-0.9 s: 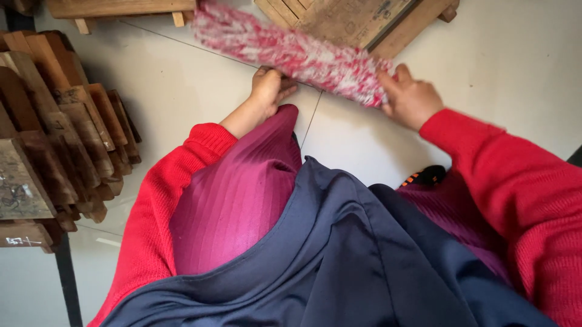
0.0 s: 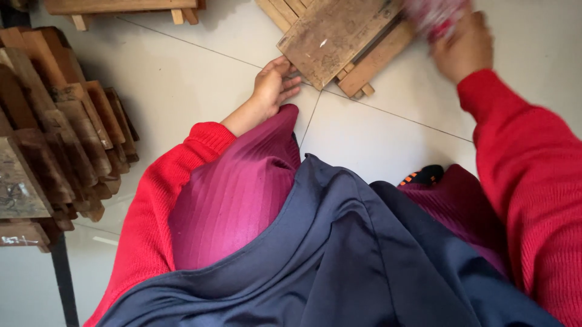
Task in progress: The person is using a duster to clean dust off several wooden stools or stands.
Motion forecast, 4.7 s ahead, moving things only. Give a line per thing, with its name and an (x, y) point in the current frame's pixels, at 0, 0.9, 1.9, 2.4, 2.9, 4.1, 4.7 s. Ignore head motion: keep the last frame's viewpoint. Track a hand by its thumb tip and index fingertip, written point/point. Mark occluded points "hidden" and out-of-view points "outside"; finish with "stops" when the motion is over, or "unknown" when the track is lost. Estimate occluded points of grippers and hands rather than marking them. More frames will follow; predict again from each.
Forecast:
pink and white fluffy duster: (436, 15) (421, 21) (380, 27) (307, 54) (321, 41) (467, 107) (467, 107)
wooden folding stand: (350, 29) (350, 29) (350, 29) (350, 29) (350, 29) (389, 1) outside
left hand: (287, 66)/(289, 58) (288, 67)/(290, 59) (295, 71)/(292, 60) (294, 72)/(293, 62) (294, 73)/(291, 64) (288, 65)/(287, 74) (271, 77)/(271, 81)
right hand: (443, 43)/(454, 21) (419, 55)/(425, 39) (421, 67)/(432, 36) (400, 99)/(401, 63) (395, 98)/(396, 66) outside outside

